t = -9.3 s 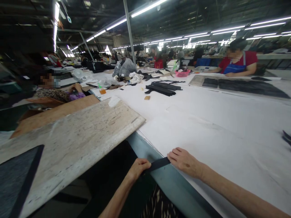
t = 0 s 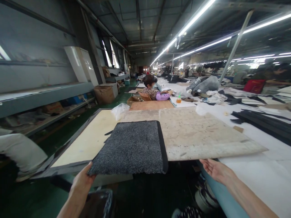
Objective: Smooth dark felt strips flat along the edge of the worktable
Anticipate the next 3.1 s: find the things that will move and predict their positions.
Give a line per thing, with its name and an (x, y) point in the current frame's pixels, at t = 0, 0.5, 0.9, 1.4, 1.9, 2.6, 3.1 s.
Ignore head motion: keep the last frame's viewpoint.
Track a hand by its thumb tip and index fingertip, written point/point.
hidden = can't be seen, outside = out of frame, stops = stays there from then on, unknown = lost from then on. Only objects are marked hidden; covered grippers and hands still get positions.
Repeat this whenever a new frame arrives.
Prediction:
dark gray felt mat with black border: (133, 144) (136, 152) (135, 153) (135, 149) (135, 149) (133, 127) (148, 80)
left hand: (94, 165)/(92, 163) (97, 167)/(93, 173) (99, 160)/(96, 161) (92, 163)/(98, 162) (107, 162)/(108, 159) (110, 126)/(109, 127) (125, 67)/(125, 70)

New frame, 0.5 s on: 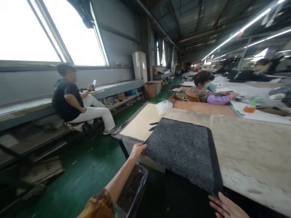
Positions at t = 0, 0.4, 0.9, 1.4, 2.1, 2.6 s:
dark gray felt mat with black border: (182, 148) (182, 149) (183, 144) (182, 145) (184, 123) (218, 72)
left hand: (149, 144)/(146, 147) (151, 140)/(150, 140) (146, 139)/(150, 141) (156, 145)/(157, 142) (162, 116)/(162, 116) (191, 58)/(189, 62)

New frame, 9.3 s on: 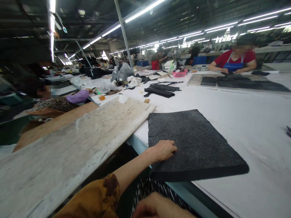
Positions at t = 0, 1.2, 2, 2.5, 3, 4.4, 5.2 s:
dark gray felt mat with black border: (187, 139) (189, 143) (191, 140) (164, 128) (164, 128) (164, 128) hidden
large worn beige board: (77, 142) (77, 142) (77, 142) (77, 142) (72, 157) (69, 157) (72, 162)
left hand: (172, 154)/(174, 154) (157, 171)/(161, 170) (144, 159)/(143, 157) (82, 184)/(81, 181) (53, 194)/(56, 191) (35, 210)/(27, 209) outside

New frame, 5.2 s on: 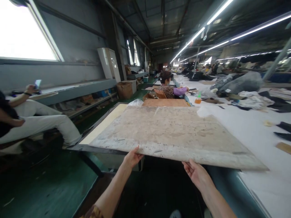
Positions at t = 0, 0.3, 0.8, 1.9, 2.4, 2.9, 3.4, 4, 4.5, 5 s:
large worn beige board: (165, 131) (165, 132) (167, 130) (271, 166) stops
right hand: (186, 158)/(189, 159) (187, 162)/(188, 159) (182, 161)/(184, 163) unknown

